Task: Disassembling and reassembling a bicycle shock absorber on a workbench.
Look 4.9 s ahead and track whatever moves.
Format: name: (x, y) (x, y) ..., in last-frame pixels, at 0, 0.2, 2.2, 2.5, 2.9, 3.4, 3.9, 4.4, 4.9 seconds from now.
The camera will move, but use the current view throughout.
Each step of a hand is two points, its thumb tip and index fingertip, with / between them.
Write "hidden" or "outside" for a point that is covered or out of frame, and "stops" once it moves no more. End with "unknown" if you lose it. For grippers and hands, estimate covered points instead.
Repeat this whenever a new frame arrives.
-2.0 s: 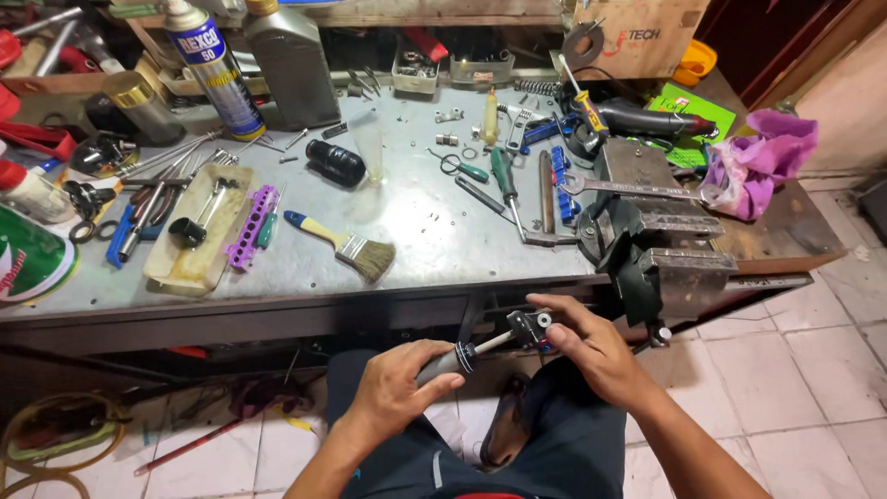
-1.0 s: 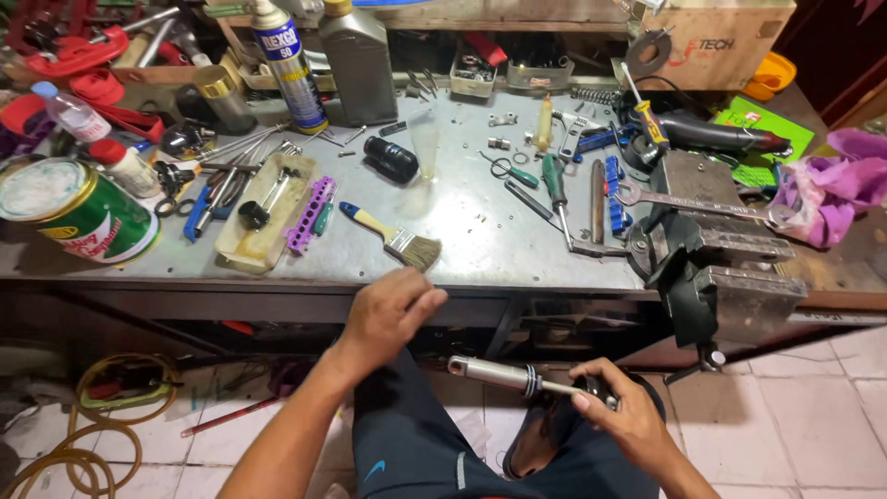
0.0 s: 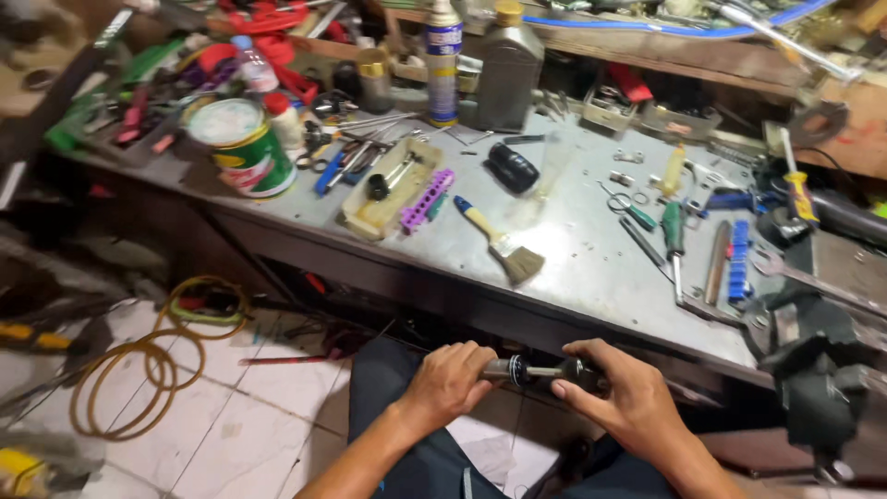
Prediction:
silver shock absorber damper with black head: (521, 370) (450, 367) hidden (359, 353) (360, 347) (468, 381) (483, 399) (480, 403) (482, 408)
left hand: (496, 382)/(493, 359) (435, 385)/(429, 369) unknown
right hand: (559, 387)/(565, 355) (508, 358)/(502, 312) (251, 83)/(235, 111) (228, 53)/(216, 60) (374, 225)/(370, 212) (496, 372)/(483, 364) (503, 395)/(487, 389) (507, 414)/(486, 394) (515, 423)/(489, 407)

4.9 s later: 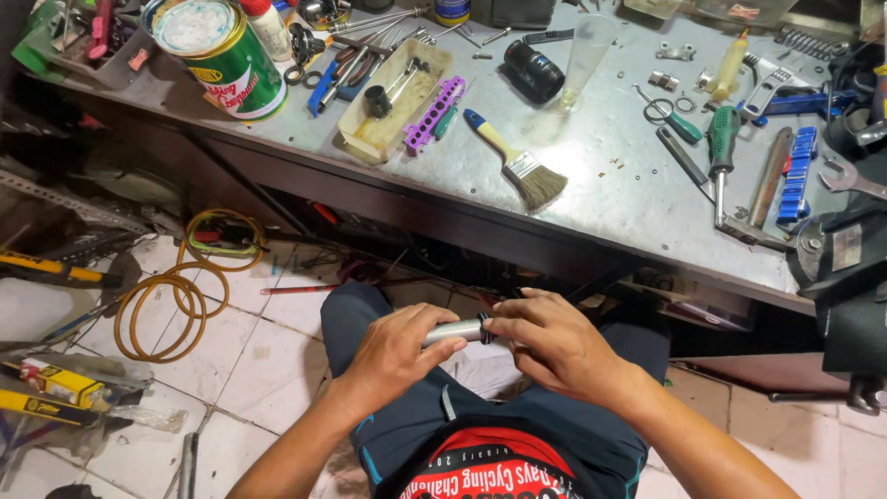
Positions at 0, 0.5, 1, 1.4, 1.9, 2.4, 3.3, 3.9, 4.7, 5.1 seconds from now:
silver shock absorber damper with black head: (482, 328) (495, 336) (494, 334) (502, 338) (497, 340) (497, 328) (509, 340) (504, 314) (500, 323) (506, 303)
left hand: (459, 343)/(452, 323) (466, 342)/(460, 334) (465, 338)/(466, 327) (474, 342)/(468, 328) (476, 354)/(471, 331) (469, 335)/(470, 327) (475, 357)/(484, 344) (473, 332)/(469, 325) (481, 348)/(470, 325) (466, 322)/(475, 330)
right hand: (515, 343)/(489, 327) (535, 321)/(525, 295) (524, 326)/(514, 318) (515, 329)/(502, 325) (525, 346)/(503, 339) (527, 372)/(508, 362) (517, 355)/(508, 335) (511, 352)/(495, 324) (513, 345)/(498, 321) (522, 343)/(500, 314)

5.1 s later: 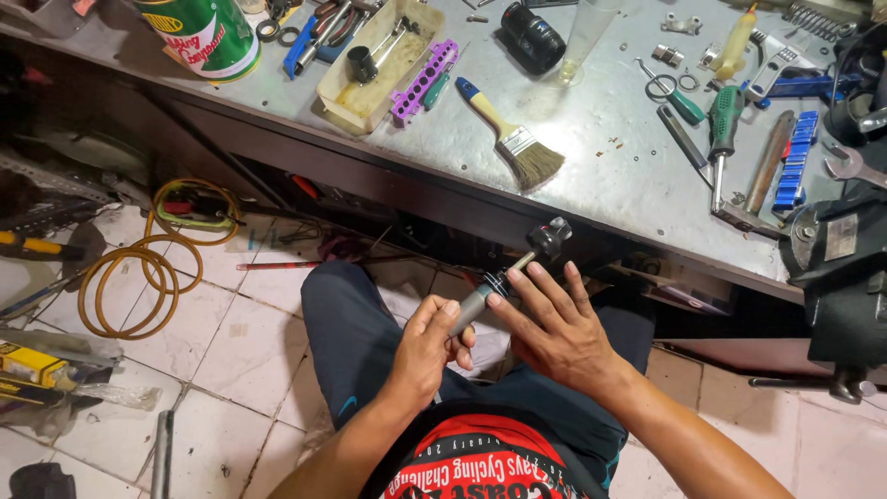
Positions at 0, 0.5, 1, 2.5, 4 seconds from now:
left hand: (453, 303)/(462, 311) (450, 300)/(479, 324) (460, 306)/(498, 334) (462, 320)/(470, 330) (478, 330)/(462, 309)
right hand: (512, 327)/(490, 297) (523, 336)/(509, 310) (520, 325)/(510, 302) (615, 257)/(650, 208) (514, 319)/(495, 292)

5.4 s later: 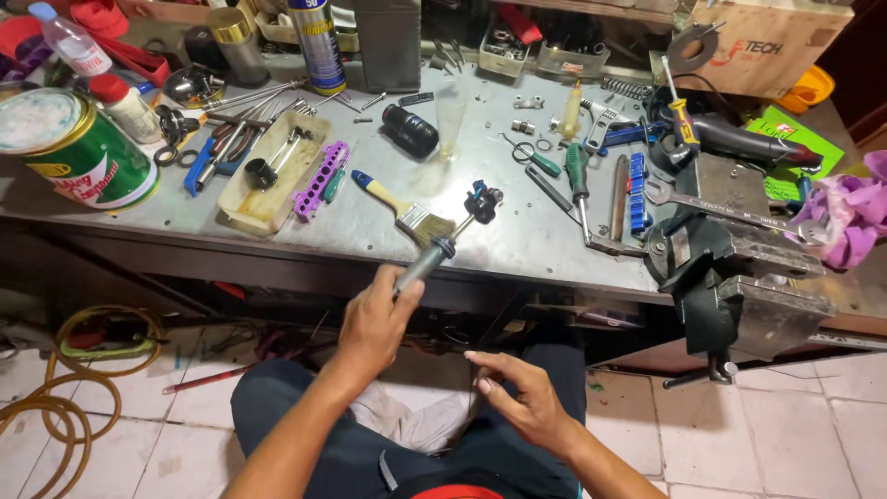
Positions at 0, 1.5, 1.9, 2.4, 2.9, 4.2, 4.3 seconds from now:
silver shock absorber damper with black head: (443, 245) (477, 204) stops
black cylindrical shock air sleeve: hidden (416, 133) (372, 236) (373, 368) (377, 375) (408, 390) (402, 392)
left hand: (417, 287)/(405, 285) (395, 130)/(416, 118) (396, 256)/(379, 228) (362, 365)/(383, 359) (372, 370)/(382, 365) (441, 411)/(422, 376) (432, 412)/(422, 381)
right hand: (482, 384)/(469, 356) (505, 377)/(496, 355) (488, 376)/(475, 357) (441, 402)/(423, 377) (432, 404)/(415, 384) (434, 380)/(438, 390) (432, 393)/(434, 390)

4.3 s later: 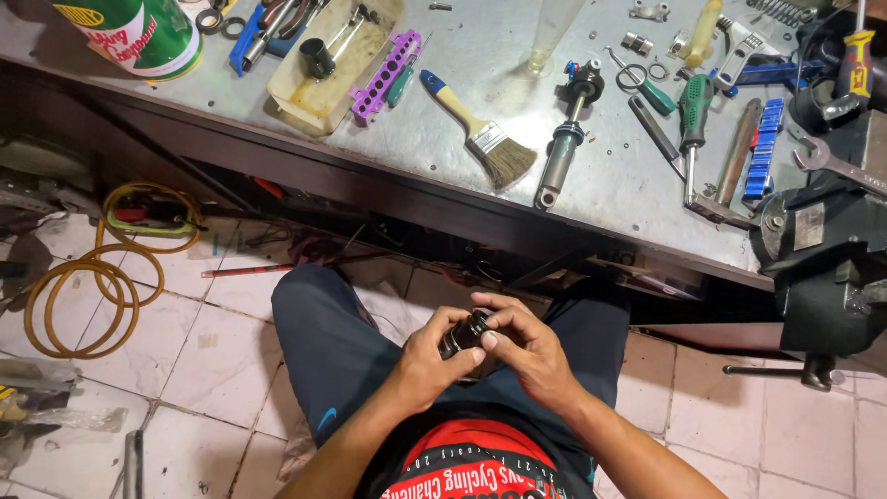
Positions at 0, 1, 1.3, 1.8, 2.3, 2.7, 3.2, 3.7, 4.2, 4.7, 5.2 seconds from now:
silver shock absorber damper with black head: (568, 133) (568, 133) (568, 133) (568, 133) (568, 133) (568, 133) (568, 133) (568, 133) (568, 133) (584, 124) (523, 272)
black cylindrical shock air sleeve: (464, 337) (460, 356) (458, 373) (448, 376) (456, 365) (464, 347) (468, 348) (466, 340) (456, 341) (454, 357) (438, 335)
left hand: (479, 353)/(470, 320) (469, 366)/(475, 345) (468, 370)/(482, 365) (452, 374)/(469, 371) (468, 377)/(479, 358) (479, 361)/(472, 322) (473, 358)/(474, 339) (462, 347)/(471, 319) (459, 330)/(465, 327) (457, 335)/(471, 318) (461, 287)/(474, 277)
right hand: (485, 337)/(486, 333) (484, 366)/(502, 345) (501, 364)/(485, 366) (515, 364)/(493, 343) (517, 370)/(485, 361) (492, 359)/(489, 351) (498, 349)/(491, 342) (522, 336)/(530, 318) (528, 199)/(590, 129) (587, 156)/(632, 104) (549, 332)/(576, 264)

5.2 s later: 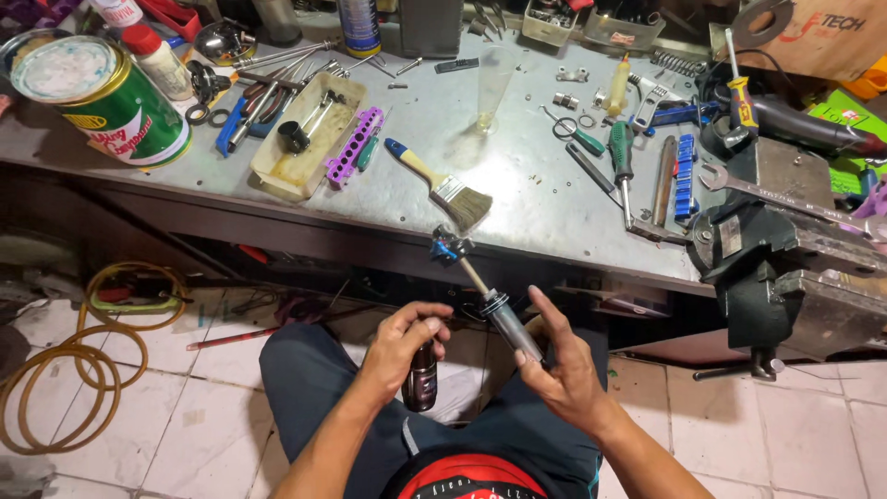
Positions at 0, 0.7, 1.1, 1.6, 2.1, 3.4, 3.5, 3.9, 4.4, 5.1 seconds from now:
silver shock absorber damper with black head: (493, 304) (446, 334) (453, 346) (435, 335) (437, 338) (458, 382) (459, 381) (477, 379) (489, 371) (486, 343)
black cylindrical shock air sleeve: (421, 371) (418, 376) (427, 385) (413, 375) (421, 386) (409, 396) (410, 396) (404, 414) (388, 394) (428, 367)
left hand: (438, 324)/(450, 314) (426, 313)/(441, 317) (434, 325)/(448, 331) (407, 317)/(422, 314) (409, 323)/(423, 324) (468, 358)/(454, 373) (469, 357)/(456, 372) (409, 363)/(412, 366) (363, 372)/(374, 377) (404, 359)/(412, 365)
right hand: (521, 355)/(536, 290) (490, 401)/(482, 363) (473, 389)/(467, 357) (483, 385)/(475, 346) (492, 368)/(471, 364) (450, 314)/(443, 291) (446, 308)/(436, 303) (486, 305)/(475, 312) (524, 313)/(507, 309) (548, 307)/(534, 292)

